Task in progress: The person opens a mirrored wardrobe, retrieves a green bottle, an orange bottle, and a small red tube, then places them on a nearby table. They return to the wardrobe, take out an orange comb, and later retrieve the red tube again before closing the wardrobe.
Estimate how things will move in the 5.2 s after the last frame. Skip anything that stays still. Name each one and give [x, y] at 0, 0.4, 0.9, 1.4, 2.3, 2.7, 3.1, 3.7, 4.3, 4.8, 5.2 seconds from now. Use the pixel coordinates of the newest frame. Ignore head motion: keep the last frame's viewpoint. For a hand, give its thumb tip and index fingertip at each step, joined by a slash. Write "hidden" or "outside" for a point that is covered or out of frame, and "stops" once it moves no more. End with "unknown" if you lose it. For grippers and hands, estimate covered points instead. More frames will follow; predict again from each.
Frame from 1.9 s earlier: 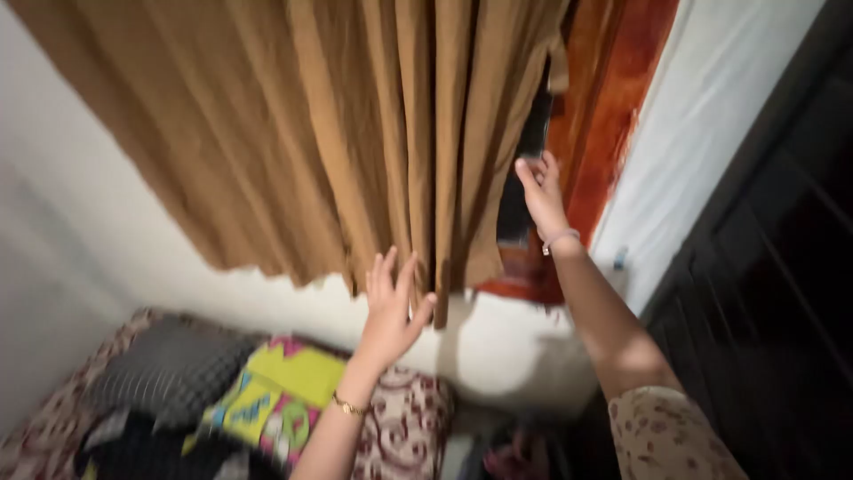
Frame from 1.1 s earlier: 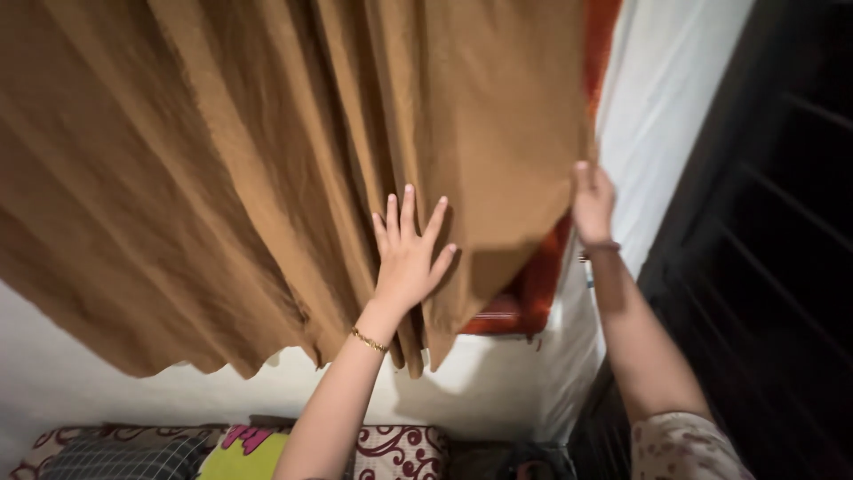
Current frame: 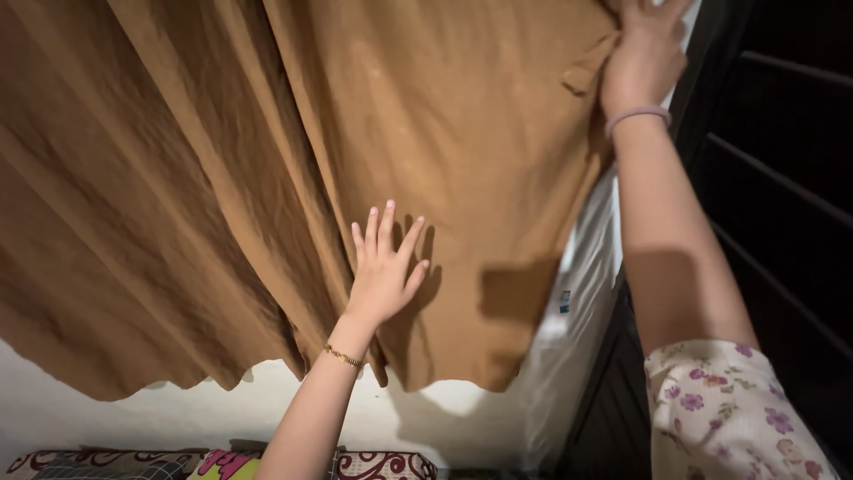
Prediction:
brown curtain: [333, 187] [313, 193] [312, 212] [320, 242] [383, 326] stops
left hand: [425, 263]/[419, 218] [422, 281]/[416, 240] [415, 331]/[410, 289] [392, 383]/[379, 337] outside outside unknown
right hand: [633, 19]/outside [540, 106]/[531, 72] [561, 192]/[564, 151] [514, 215]/[510, 194] outside outside outside unknown

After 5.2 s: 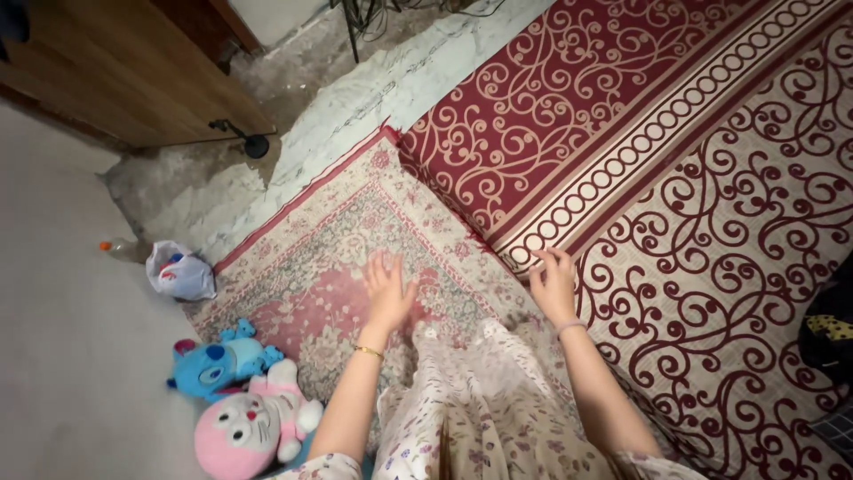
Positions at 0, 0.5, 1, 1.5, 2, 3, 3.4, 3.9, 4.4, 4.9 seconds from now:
left hand: [416, 283]/[399, 254] [455, 215]/[446, 186] [497, 156]/[500, 126] [554, 167]/[578, 147] [602, 379]/[649, 383] outside outside outside unknown
right hand: [532, 268]/[535, 253] [544, 199]/[547, 184] [574, 170]/[583, 156] [619, 269]/[647, 269] outside outside unknown

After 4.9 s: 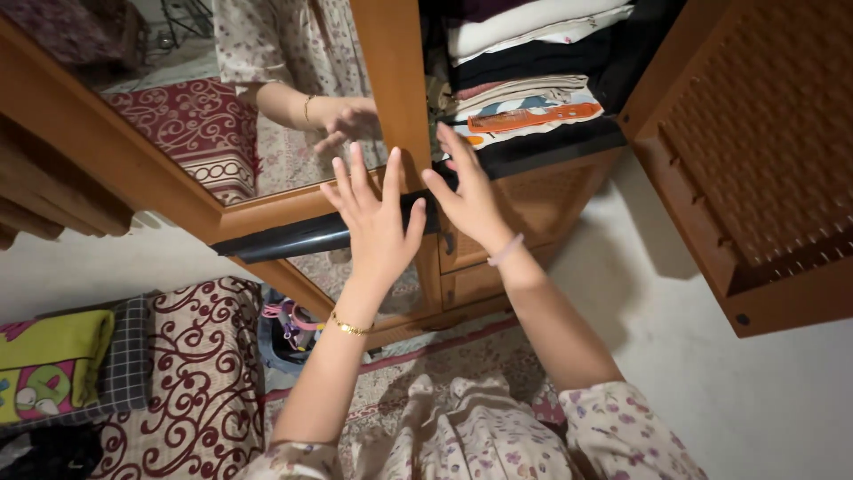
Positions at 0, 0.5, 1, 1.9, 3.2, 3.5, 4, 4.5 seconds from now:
mirrored wardrobe door: [247, 93] [245, 111] [254, 177] [39, 315] stops
green bottle with black cap: hidden [445, 114] [445, 114] [452, 143] [372, 264] [381, 235] [399, 167] [399, 142]
left hand: [421, 201]/[396, 151] [432, 212]/[401, 161] [437, 262]/[387, 250] [458, 272]/[414, 232] [401, 273]/[366, 240] [410, 252]/[370, 217] [420, 198]/[381, 167] [415, 175]/[373, 148]
right hand: [427, 174]/[442, 125] [424, 176]/[428, 135] [431, 179]/[432, 171] [425, 148]/[440, 93] [392, 173]/[390, 163] [411, 160]/[408, 157] [403, 45]/[394, 9] [398, 5]/outside

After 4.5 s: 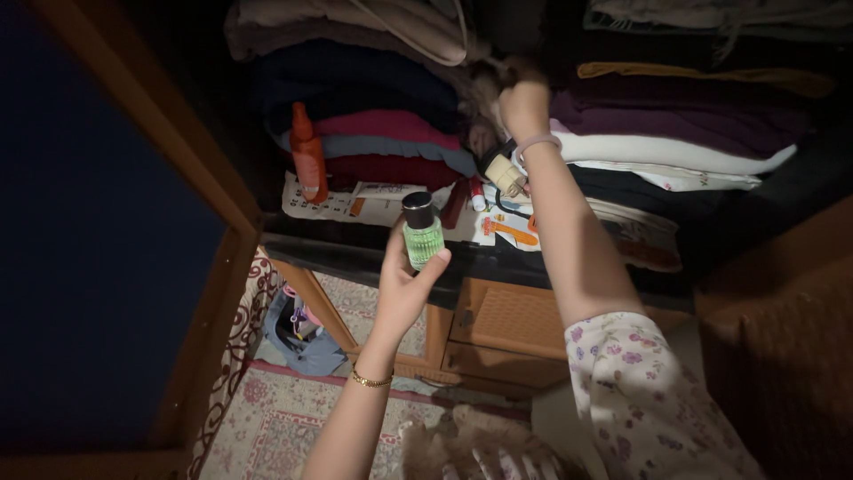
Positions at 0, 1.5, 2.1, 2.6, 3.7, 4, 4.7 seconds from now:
green bottle with black cap: [422, 233] [294, 427] [255, 437] [240, 449] outside outside [288, 442]
orange spray bottle: [308, 156] [308, 156] [308, 156] [308, 156] [327, 361] [330, 353] [366, 357]
left hand: [444, 253]/[418, 208] [363, 410]/[343, 344] [346, 410]/[312, 349] [323, 433]/[288, 372] outside/[309, 424] outside/[324, 418] [301, 477]/[343, 381]
right hand: [512, 81]/[506, 61] [446, 228]/[441, 215] [367, 332]/[358, 318] [334, 331]/[324, 314] [341, 413]/[334, 380] [352, 402]/[343, 371] [449, 257]/[445, 248]

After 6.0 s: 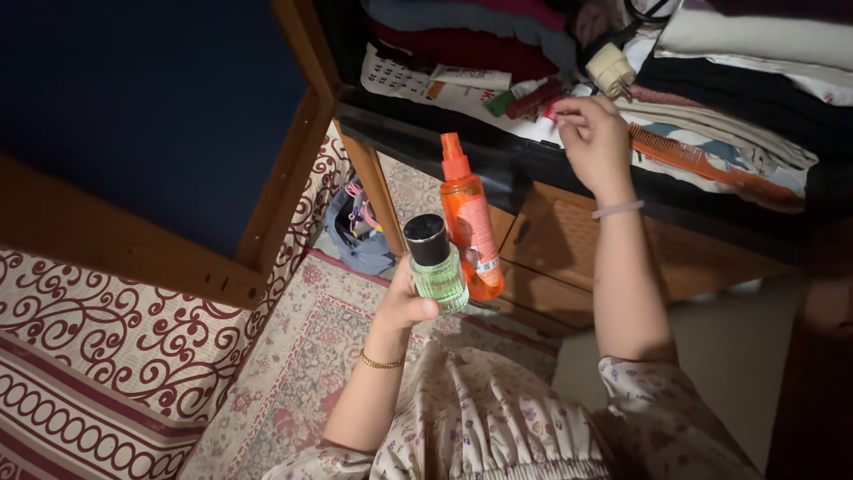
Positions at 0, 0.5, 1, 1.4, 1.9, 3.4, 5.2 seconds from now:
mirrored wardrobe door: [153, 120] [153, 120] [153, 120] [153, 120] [153, 120] [410, 73] [424, 88]
green bottle with black cap: [436, 265] [379, 284] [317, 360] [301, 367] [291, 374] [307, 356] [247, 312]
orange spray bottle: [471, 221] [406, 236] [330, 307] [317, 322] [318, 329] [335, 330] [238, 278]
left hand: [432, 307]/[455, 249] [377, 326]/[396, 244] [310, 414]/[338, 306] [286, 420]/[325, 329] [274, 423]/[317, 322] [283, 407]/[341, 318] [231, 354]/[275, 297]
right hand: [560, 121]/[555, 109] [520, 88]/[510, 79] [489, 89]/[492, 65] [498, 90]/[489, 65] [497, 92]/[483, 69] [482, 191]/[547, 164] [536, 317]/[567, 291]

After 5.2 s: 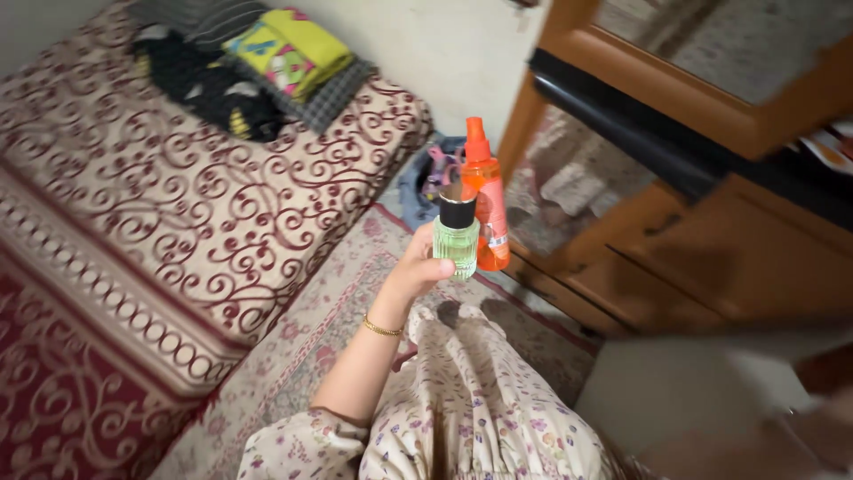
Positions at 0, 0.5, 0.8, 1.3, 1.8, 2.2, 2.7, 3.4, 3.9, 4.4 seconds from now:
green bottle with black cap: [456, 233] [355, 219] [328, 219] [227, 275] outside outside outside outside outside outside
orange spray bottle: [484, 197] [361, 177] [325, 177] [208, 236] outside outside outside outside outside outside
left hand: [447, 267]/[473, 226] [363, 250]/[371, 209] [340, 244]/[340, 202] [243, 299]/[240, 257] [32, 439]/[2, 406] outside outside outside outside outside

